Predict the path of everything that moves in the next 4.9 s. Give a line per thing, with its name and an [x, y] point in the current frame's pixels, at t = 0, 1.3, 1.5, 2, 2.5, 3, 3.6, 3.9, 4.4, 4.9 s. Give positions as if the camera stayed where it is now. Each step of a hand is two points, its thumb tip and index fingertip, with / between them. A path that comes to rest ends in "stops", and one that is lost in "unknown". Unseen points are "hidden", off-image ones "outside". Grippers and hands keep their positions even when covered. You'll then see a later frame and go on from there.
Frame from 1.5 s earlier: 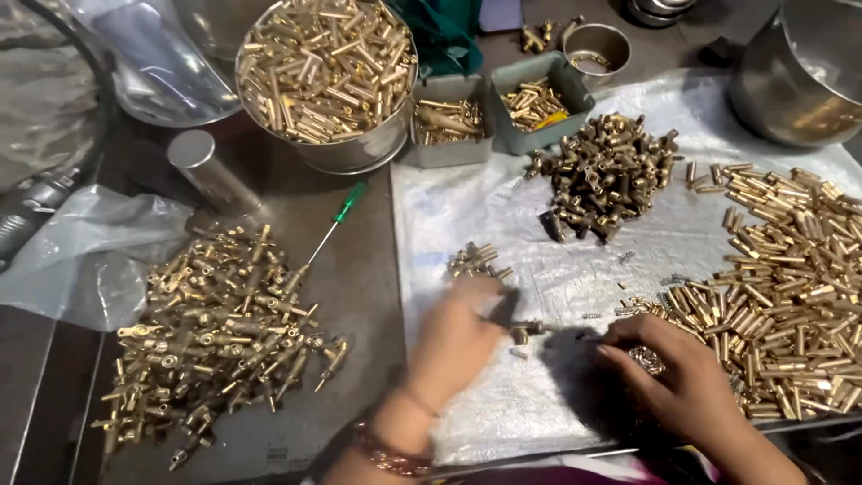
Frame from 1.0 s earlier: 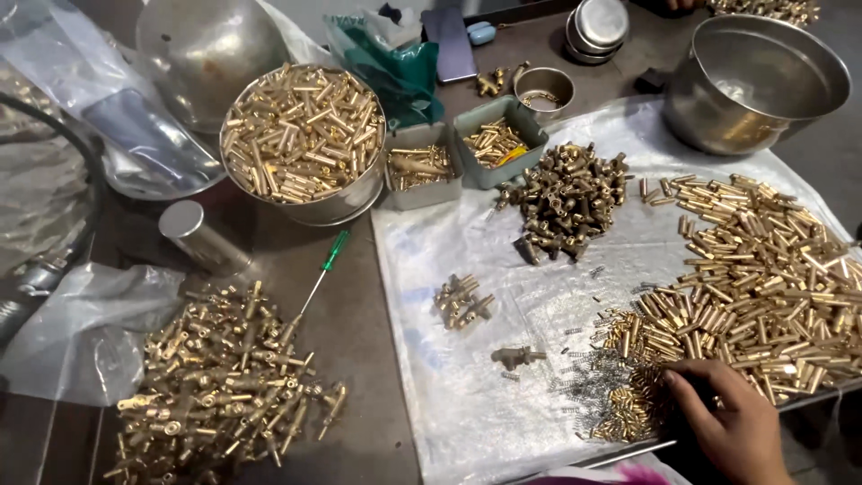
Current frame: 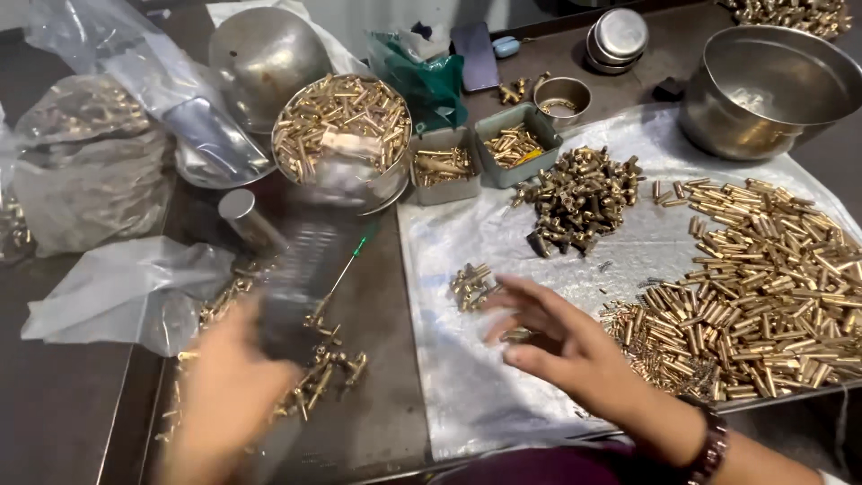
pneumatic screwdriver: [290, 296] outside outside outside [766, 457] [761, 457] [731, 460] [751, 484] outside outside
brass valve: [519, 335] hidden hidden [466, 350] [493, 382] [505, 380] [500, 387] [502, 387] [512, 403] [521, 411]
left hand: [284, 373]/[271, 308] [505, 367]/[521, 316] [500, 351]/[513, 326] [473, 323]/[486, 339] [480, 346]/[517, 372] [494, 328]/[540, 376] [501, 342]/[539, 373] [496, 346]/[533, 372] [519, 367]/[553, 402] [536, 382]/[568, 414]
right hand: [518, 348]/[506, 288] outside/[723, 470] outside outside/[619, 467] outside/[648, 418] outside/[654, 409] outside/[645, 405] outside/[636, 427] outside outside

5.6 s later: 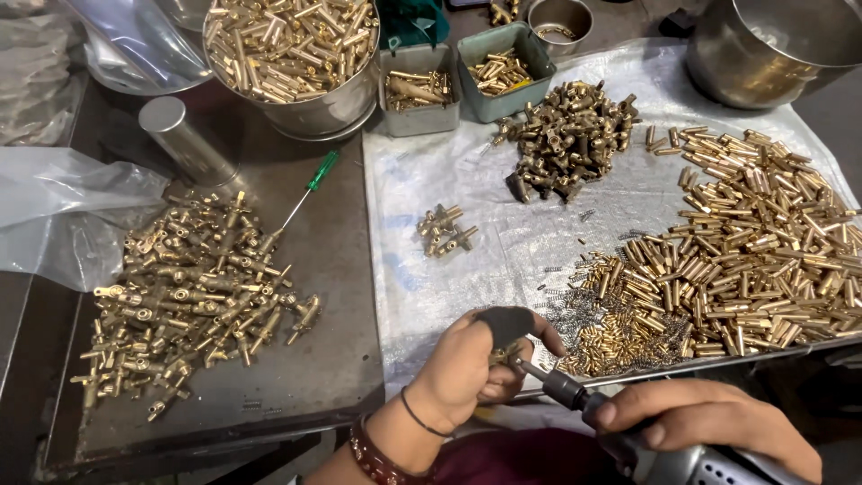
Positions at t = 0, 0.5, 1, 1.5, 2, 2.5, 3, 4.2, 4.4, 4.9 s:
pneumatic screwdriver: [700, 465] [714, 468] [636, 465] [592, 461] [558, 454] [619, 431] [589, 422] [623, 372] [666, 363] [671, 355]
brass valve: [505, 356] [503, 357] [508, 364] [508, 379] [495, 393] [443, 324] [445, 314] [511, 305] stops
brass valve: [444, 234] [444, 234] [444, 234] [444, 234] [444, 234] [444, 234] [444, 234] [453, 299] [471, 312] [463, 306]
left hand: [525, 318]/[555, 351] [519, 316]/[556, 339] [525, 322]/[562, 349] [544, 356]/[564, 386] [528, 361]/[552, 397] [448, 309]/[476, 306] [443, 296]/[465, 297] [457, 270]/[469, 277] [466, 271]/[493, 297] [449, 256]/[492, 297]
right hand: [681, 459]/[654, 434] [707, 439]/[657, 422] outside/[643, 474] outside/[565, 484] outside/[615, 473] [582, 429]/[555, 395] [564, 420]/[537, 382] [560, 390]/[561, 338] [577, 381]/[584, 318] [597, 381]/[598, 316]

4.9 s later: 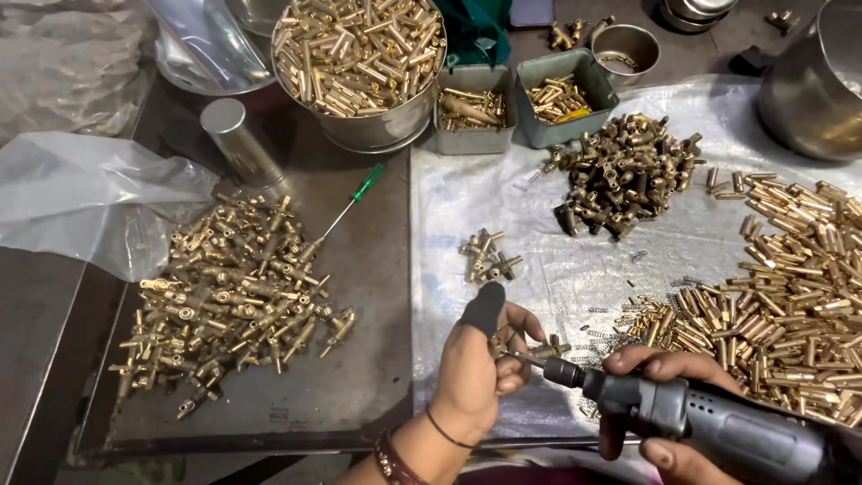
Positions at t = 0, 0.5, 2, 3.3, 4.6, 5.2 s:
pneumatic screwdriver: [734, 431] [718, 393] [572, 464] [740, 447] [615, 466] [649, 447]
brass valve: [504, 345] [497, 350] [514, 318] stops
brass valve: [501, 268] [501, 268] [510, 274] [518, 352] [528, 355] [528, 355]
left hand: [492, 290]/[534, 337] [494, 300]/[529, 332] [504, 285]/[514, 271] [514, 300]/[547, 330] [503, 276]/[507, 250] [487, 268]/[501, 264]
right hand: [646, 447]/[651, 374] [663, 410]/[642, 344] [579, 473]/[566, 467] [651, 456]/[656, 377] [594, 456]/[566, 430] [606, 458]/[596, 411]

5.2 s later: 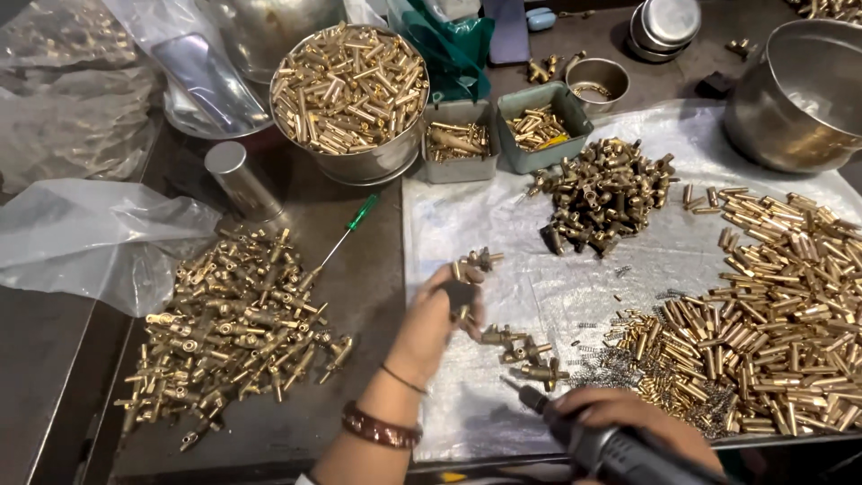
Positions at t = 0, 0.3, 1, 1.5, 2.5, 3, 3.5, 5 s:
pneumatic screwdriver: [633, 458] [701, 460] [693, 461] [679, 463] [540, 454] [616, 416] [632, 407] [637, 391]
brass valve: [462, 296] [508, 360] [501, 369] [499, 377] [469, 367] stops
brass valve: [481, 259] [481, 259] [481, 259] [481, 259] [471, 256] [470, 322] [480, 344] [494, 348]
left hand: [471, 292]/[485, 288] [506, 328]/[519, 346] [499, 324]/[532, 360] [506, 348]/[531, 360] [474, 274]/[484, 250] [482, 298]/[484, 299] [490, 310]/[509, 342] [490, 321]/[516, 339]
right hand: [594, 472]/[581, 426] [614, 462]/[631, 397] [626, 466]/[635, 401] [666, 455]/[626, 420] [582, 468]/[553, 459] [611, 441]/[590, 393] [594, 433]/[600, 373] [601, 413]/[599, 357]

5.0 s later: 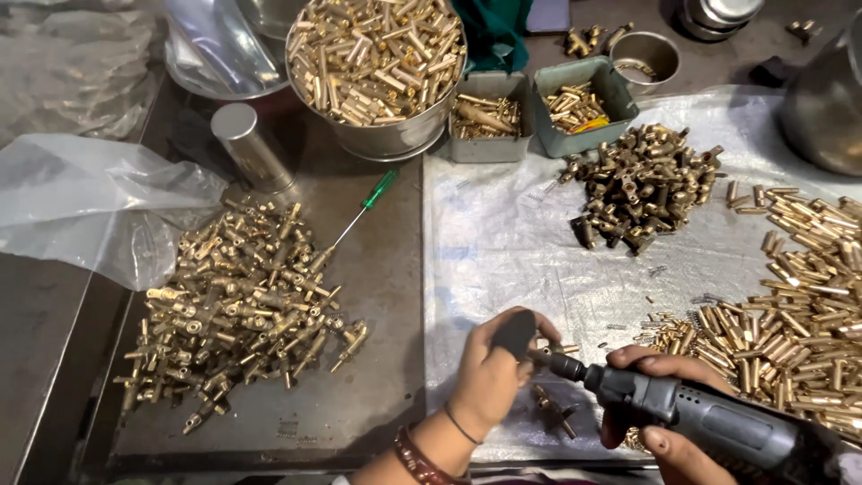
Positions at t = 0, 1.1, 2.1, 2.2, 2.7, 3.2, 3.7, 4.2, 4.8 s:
pneumatic screwdriver: [721, 426] [181, 296] [19, 425] [27, 413] [46, 393] stops
brass valve: hidden hidden hidden hidden [618, 307] [593, 299] [596, 298] [558, 365] [578, 338]
brass valve: hidden hidden hidden hidden [621, 266] [628, 276] [634, 286] [563, 347] [584, 325]
brass valve: [554, 411] [554, 411] [554, 411] [554, 411] [554, 411] [572, 396] [588, 383] [601, 349] [617, 338]
brass valve: [502, 367] [502, 367] [502, 367] [502, 367] [502, 367] [529, 379] [555, 392] [555, 377] [586, 353]
brass valve: [536, 353] hidden hidden hidden [626, 285] [615, 291] [626, 300] [570, 359] [594, 337]
left hand: [527, 319]/[554, 340] [277, 379]/[264, 353] outside/[42, 375] [4, 410]/[58, 377] [446, 398]/[468, 349] [547, 442]/[577, 394] [553, 421]/[563, 379] [537, 329]/[551, 304] [570, 393]/[583, 336]
right hand: [649, 430]/[647, 368] [512, 401]/[502, 338] [511, 382]/[501, 344] [518, 375]/[510, 332] [636, 266]/[602, 270] [655, 259]/[593, 269] [675, 261]/[600, 264] [590, 335]/[541, 337] [616, 310]/[570, 316]

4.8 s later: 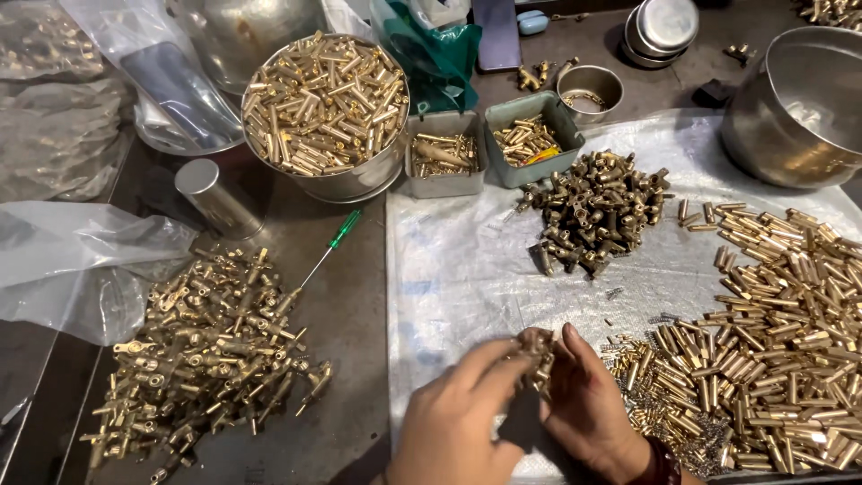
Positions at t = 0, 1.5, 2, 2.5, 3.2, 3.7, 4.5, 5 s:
heap of dark brass valve bodies: [594, 210] [594, 210] [594, 210] [594, 210] [600, 219] [574, 231] [567, 230] [567, 230]
left hand: [515, 421]/[524, 362] [526, 454]/[512, 428] [521, 449]/[515, 428] [507, 466]/[513, 439] [508, 374]/[523, 328] [504, 364]/[517, 328] [524, 360]/[525, 306] [520, 372]/[537, 346]

